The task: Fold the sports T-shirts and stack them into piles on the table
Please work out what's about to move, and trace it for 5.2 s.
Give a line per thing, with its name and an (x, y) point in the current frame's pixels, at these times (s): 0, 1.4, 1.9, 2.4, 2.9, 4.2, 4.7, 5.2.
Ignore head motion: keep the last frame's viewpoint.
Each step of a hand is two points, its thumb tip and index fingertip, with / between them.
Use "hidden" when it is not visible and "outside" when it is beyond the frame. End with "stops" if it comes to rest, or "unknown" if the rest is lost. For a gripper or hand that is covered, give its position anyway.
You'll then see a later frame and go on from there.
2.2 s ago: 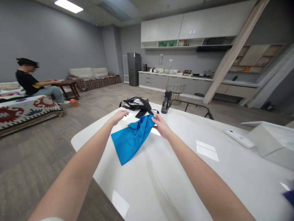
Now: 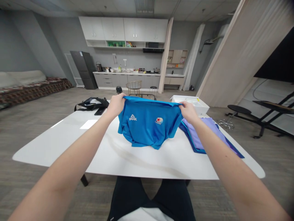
bright blue sports T-shirt: (148, 123) (142, 144) (142, 142) (142, 144) (142, 143) (141, 140) (142, 141) (141, 138)
left hand: (125, 98)/(128, 99) (130, 109)/(128, 110) (131, 110)/(130, 109) (124, 111)/(124, 112) (125, 115)/(126, 113) (129, 110)/(130, 109) (128, 110)/(127, 111) (131, 108)/(131, 108)
right hand: (179, 105)/(176, 105) (153, 107)/(155, 108) (154, 110)/(155, 110) (156, 115)/(158, 113) (160, 115)/(162, 114) (147, 111)/(149, 109) unknown

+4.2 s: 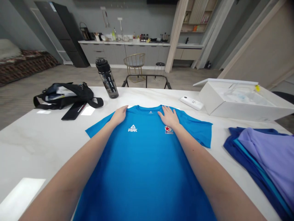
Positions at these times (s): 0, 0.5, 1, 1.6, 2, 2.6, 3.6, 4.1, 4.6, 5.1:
bright blue sports T-shirt: (148, 157) (149, 158) (147, 157) (153, 162) (153, 162) (153, 162) (153, 162) (153, 162) (153, 163) (153, 158)
left hand: (126, 109)/(128, 106) (124, 108)/(123, 109) (129, 107)/(129, 104) (148, 124)/(143, 116) (149, 125)/(144, 116) (153, 146)/(150, 133) outside/(147, 193) outside/(157, 204) (139, 118)/(134, 111) (136, 111)/(132, 106)

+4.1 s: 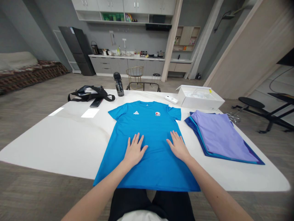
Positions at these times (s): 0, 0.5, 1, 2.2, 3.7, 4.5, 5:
left hand: (146, 145)/(144, 135) (137, 105)/(134, 102) (136, 102)/(133, 100) (124, 107)/(121, 104) (141, 121)/(139, 116) (144, 150)/(144, 139) (118, 166)/(116, 153)
right hand: (167, 139)/(170, 132) (154, 105)/(158, 104) (152, 101)/(156, 100) (171, 106)/(179, 106) (161, 120)/(165, 116) (156, 147)/(158, 138) (176, 165)/(179, 152)

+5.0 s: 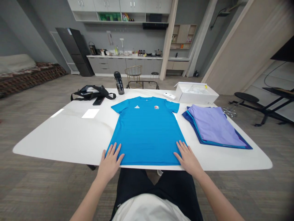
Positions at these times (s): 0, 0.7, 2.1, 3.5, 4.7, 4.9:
left hand: (123, 155)/(121, 144) (145, 158)/(145, 146) (153, 158)/(156, 154) (101, 168)/(104, 164) (146, 127)/(146, 120) (150, 127)/(149, 120)
right hand: (174, 153)/(177, 143) (163, 156)/(163, 145) (166, 159)/(164, 155) (196, 167)/(194, 166) (158, 125)/(159, 119) (164, 118)/(166, 114)

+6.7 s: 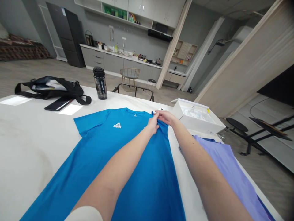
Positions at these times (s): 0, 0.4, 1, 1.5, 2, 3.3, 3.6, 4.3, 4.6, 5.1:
bright blue sports T-shirt: (119, 155) (122, 156) (118, 154) (118, 153) (117, 153) (97, 205) (92, 202) (98, 203) (97, 191) (91, 207)
left hand: (160, 113)/(160, 115) (148, 113)/(150, 112) (128, 109)/(129, 113) (121, 115)/(121, 115) (119, 117)/(121, 116) (138, 162)/(138, 151) (139, 143)/(136, 137) unknown
right hand: (156, 112)/(156, 112) (156, 119)/(152, 116) (145, 112)/(146, 111) (145, 113)/(145, 112) (144, 110)/(146, 109) outside outside outside outside outside

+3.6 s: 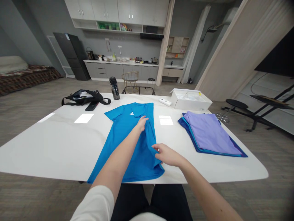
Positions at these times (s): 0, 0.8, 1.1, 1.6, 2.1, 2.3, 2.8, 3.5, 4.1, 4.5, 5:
bright blue sports T-shirt: (131, 140) (135, 136) (133, 135) (132, 137) (131, 141) (131, 142) (129, 139) (128, 139) (127, 129) (133, 129) (134, 126)
right hand: (156, 159)/(153, 156) (137, 167)/(133, 158) (144, 177)/(142, 171) (157, 175)/(153, 173) (162, 177)/(155, 171) (164, 177)/(159, 176) (158, 168)/(155, 169) (118, 117)/(117, 116) (119, 102)/(119, 104) (129, 98)/(126, 101) (132, 95)/(130, 97)

